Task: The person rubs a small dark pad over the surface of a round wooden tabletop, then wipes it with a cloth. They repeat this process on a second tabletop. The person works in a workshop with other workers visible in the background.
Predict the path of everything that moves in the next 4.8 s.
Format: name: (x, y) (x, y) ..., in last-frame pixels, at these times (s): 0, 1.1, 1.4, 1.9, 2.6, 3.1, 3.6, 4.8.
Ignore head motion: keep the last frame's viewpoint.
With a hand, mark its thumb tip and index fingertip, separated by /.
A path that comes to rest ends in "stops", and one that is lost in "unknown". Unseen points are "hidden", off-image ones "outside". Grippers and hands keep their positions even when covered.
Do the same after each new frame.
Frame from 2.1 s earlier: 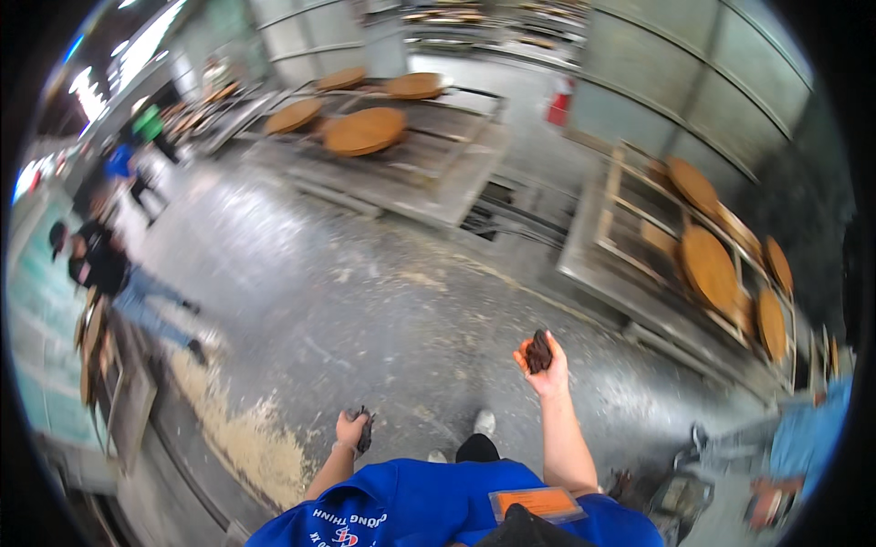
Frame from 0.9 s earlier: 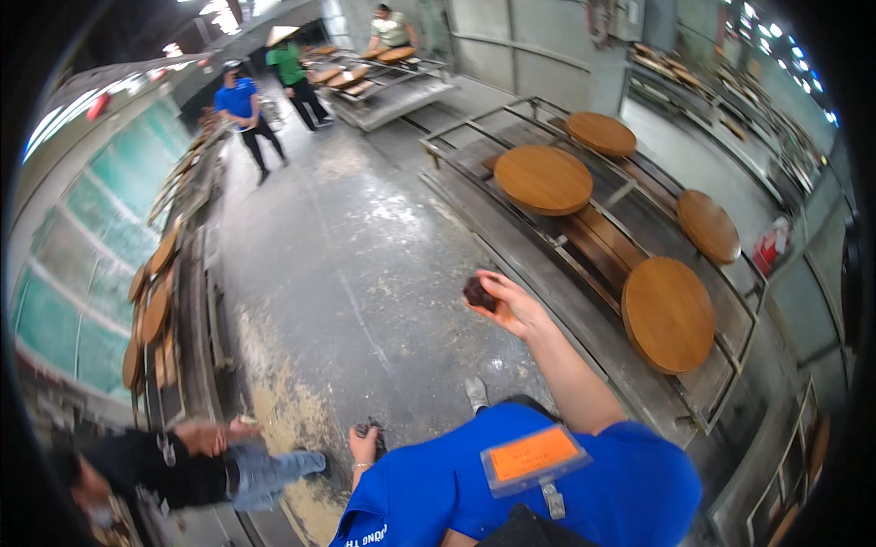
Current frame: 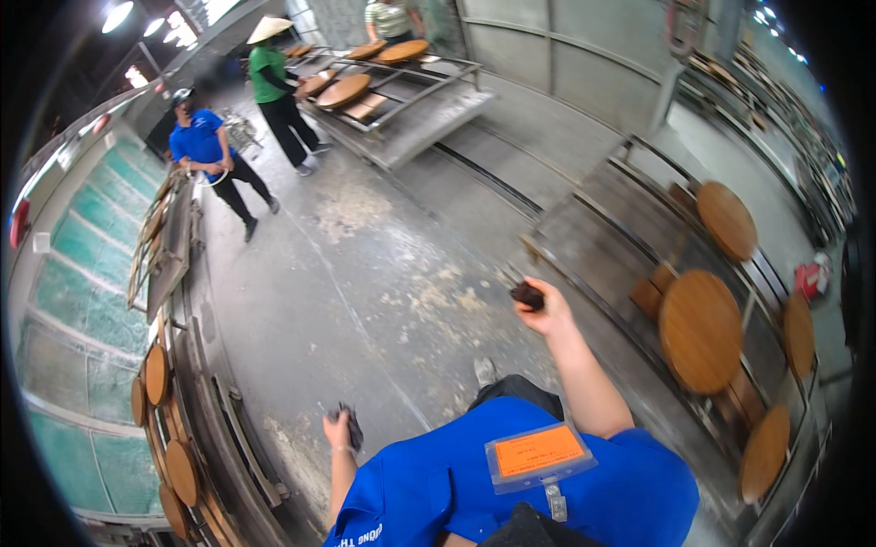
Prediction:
dark brown rag pad: (528, 295) (320, 116) (303, 106) (285, 107) (286, 87) (267, 92) (246, 103) (250, 80)
grey cloth: (350, 427) (257, 226) (258, 219) (270, 165) (289, 105) (261, 111) (245, 145) (237, 127)
left hand: (345, 413)/(336, 410) (257, 218)/(253, 221) (258, 212)/(254, 218) (248, 210)/(247, 215) (287, 106)/(301, 96) (262, 107)/(271, 104) (247, 140)/(249, 142) (239, 123)/(240, 125)
right hand: (528, 275)/(528, 281) (325, 109)/(323, 111) (306, 99)/(301, 104) (285, 103)/(285, 105) (288, 84)/(288, 85) (270, 88)/(267, 90) (245, 101)/(247, 103) (251, 78)/(253, 78)

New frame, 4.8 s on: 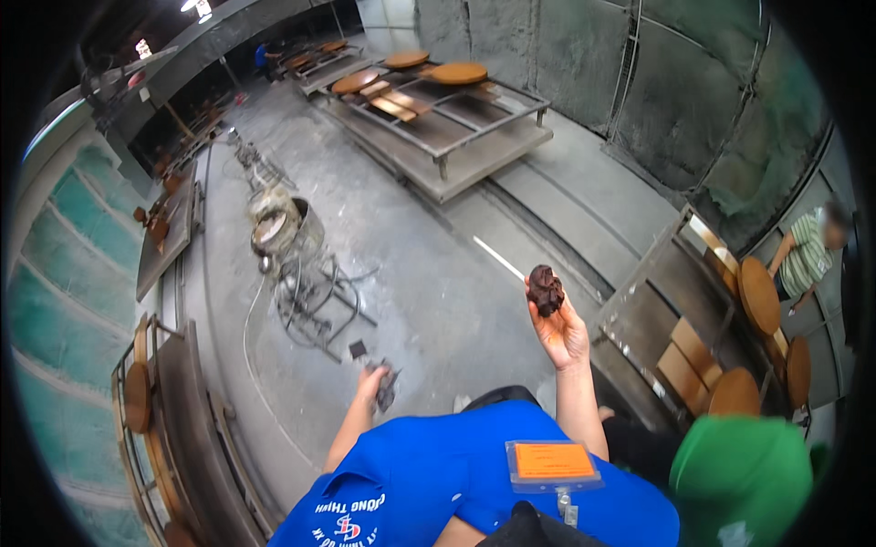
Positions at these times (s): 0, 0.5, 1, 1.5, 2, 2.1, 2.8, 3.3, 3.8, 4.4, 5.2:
dark brown rag pad: (545, 290) (570, 184) (597, 136) (608, 94) (610, 79) (622, 84) (684, 178) (709, 192) (734, 229) (763, 253) (756, 307)
grey cloth: (385, 386) (413, 259) (433, 177) hidden hidden hidden hidden hidden (748, 213) (774, 290) (778, 293)
left hand: (387, 370)/(388, 370) (373, 339)/(371, 341) (439, 175)/(437, 171) (494, 180)/(485, 184) (530, 130)/(525, 133) (541, 120)/(536, 123) (641, 131)/(641, 134) (693, 161)/(695, 167) (751, 218)/(749, 222) (776, 295)/(775, 310) (778, 296)/(774, 314)
right hand: (567, 293)/(548, 269) (589, 179)/(571, 168) (611, 136)/(598, 131) (620, 90)/(604, 90) (618, 77)/(612, 76) (631, 83)/(626, 82) (692, 184)/(691, 181) (709, 194)/(715, 196) (734, 231)/(738, 235) (764, 253)/(763, 261) (759, 311)/(756, 312)

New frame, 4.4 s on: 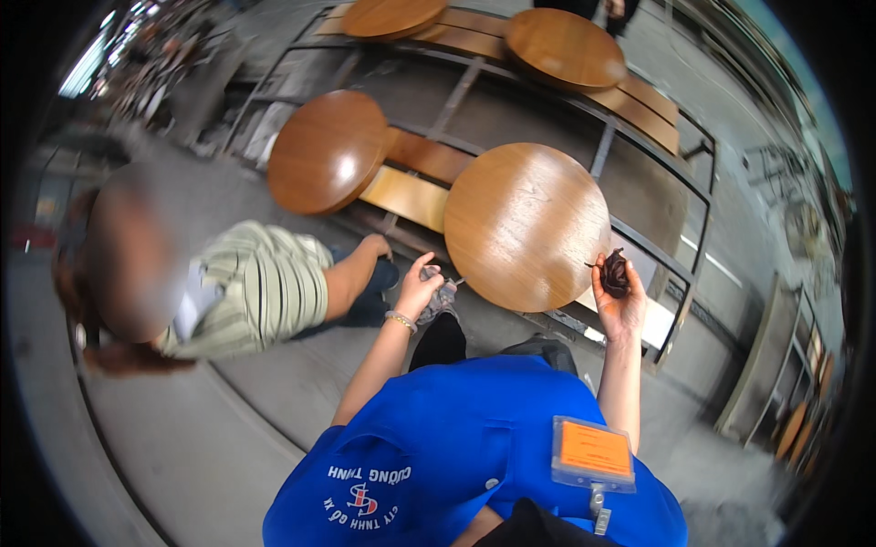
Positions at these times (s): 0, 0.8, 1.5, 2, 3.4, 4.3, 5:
dark brown rag pad: (615, 273) (580, 194) (568, 189) (575, 189) hidden hidden hidden
left hand: (440, 279)/(433, 256) (444, 272)/(447, 242) stops
right hand: (630, 262)/(615, 255) (571, 189)/(587, 181) (553, 187)/(569, 178) (570, 186)/(583, 185) (541, 164)/(544, 157) (588, 189)/(592, 183) (536, 154)/(536, 147)

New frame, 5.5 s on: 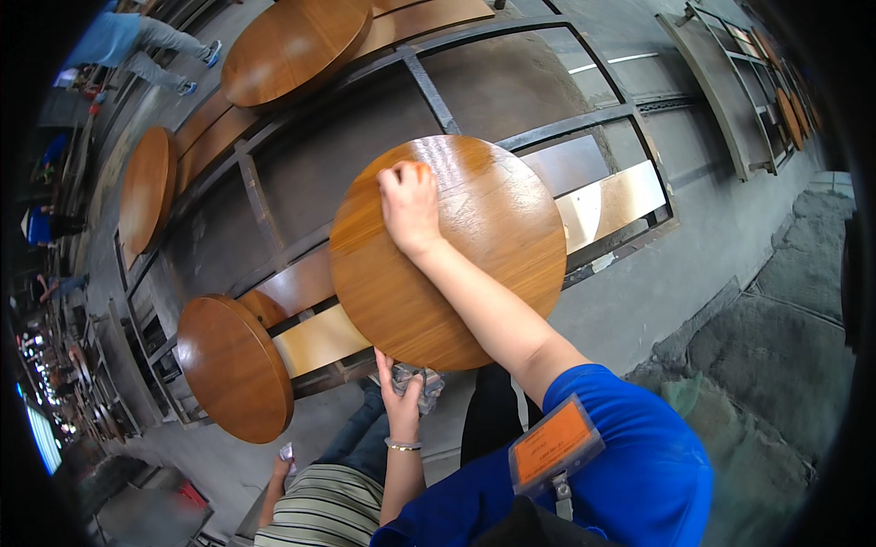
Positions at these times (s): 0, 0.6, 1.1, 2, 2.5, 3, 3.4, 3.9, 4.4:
grey cloth: (418, 386) (414, 386) (415, 382) (378, 398) (371, 398) (371, 389) (369, 388) (379, 382) (388, 378)
left hand: (419, 378)/(378, 345) (414, 375)/(373, 343) (414, 373)/(374, 339) (381, 389)/(352, 346) (371, 387)/(343, 347) (372, 381)/(346, 338) (371, 377)/(344, 336) (380, 371)/(355, 328) (389, 367)/(366, 329)
right hand: (405, 178)/(398, 170) (409, 205)/(404, 197) (369, 220)/(366, 216) (337, 217)/(330, 211) (358, 177)/(354, 173) (407, 208)/(404, 204) (449, 216)/(446, 212) (503, 216)/(502, 212) (418, 250)/(414, 240)

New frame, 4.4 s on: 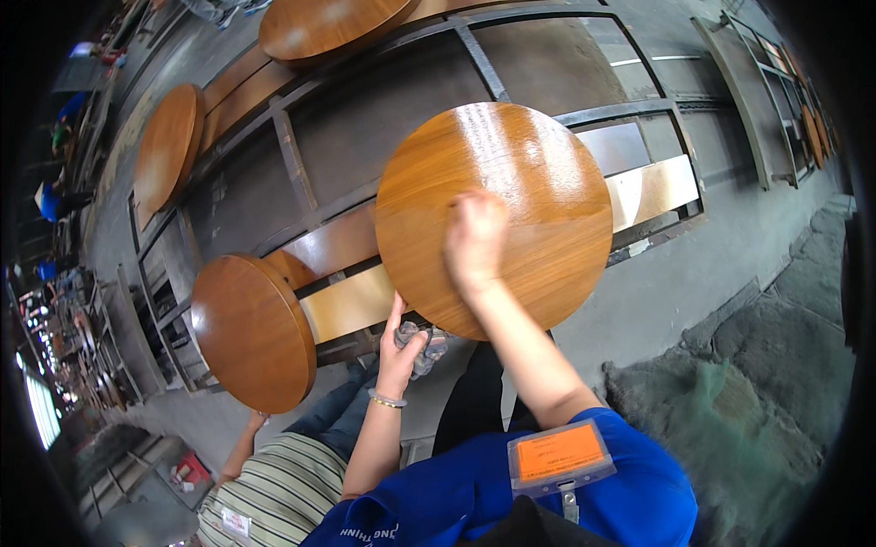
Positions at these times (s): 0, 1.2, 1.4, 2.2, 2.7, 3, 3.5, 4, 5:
grey cloth: (420, 347) (426, 349) (427, 350) (417, 367) (441, 387) (446, 402) (427, 363) (425, 354) (420, 357)
left hand: (423, 337)/(400, 295) (430, 338)/(406, 296) (428, 341)/(403, 300) (412, 356)/(388, 320) (437, 382)/(412, 348) (443, 396)/(417, 364) (425, 351)/(404, 313) (427, 341)/(413, 299) (420, 346)/(414, 302)
right hand: (463, 217)/(461, 205) (390, 209)/(386, 203) (451, 192)/(450, 181) (453, 245)/(450, 238) (540, 203)/(541, 196) (553, 200)/(555, 194) (464, 266)/(460, 260) (481, 294)/(479, 291) (503, 308)/(503, 302)

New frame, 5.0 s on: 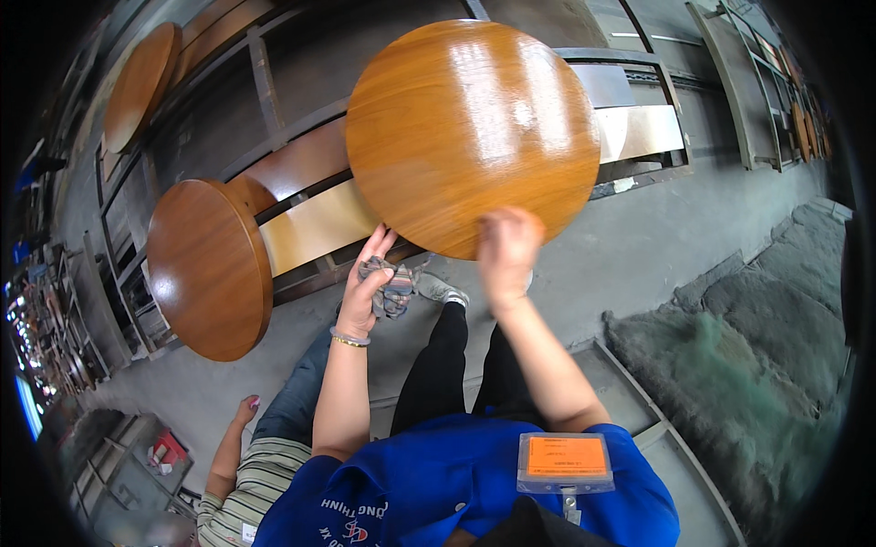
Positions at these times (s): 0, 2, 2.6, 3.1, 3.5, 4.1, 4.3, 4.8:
dark brown rag pad: hidden hidden hidden hidden hidden (673, 170) (687, 183) (700, 181)
grey cloth: (389, 287) (398, 299) (395, 303) (384, 306) (364, 301) (353, 70) (401, 56) (371, 63)
left hand: (389, 271)/(384, 227) (393, 294)/(404, 245) (393, 294)/(396, 246) (382, 293)/(375, 246) (333, 285)/(340, 262) (365, 70)/(340, 67) (422, 51)/(398, 38) (387, 61)/(372, 47)
right hand: (483, 231)/(483, 222) (398, 172)/(389, 156) (385, 177)/(381, 166) (529, 163)/(531, 157) (542, 142)/(543, 136) (666, 160)/(667, 156) (680, 173)/(681, 170) (694, 171)/(694, 168)

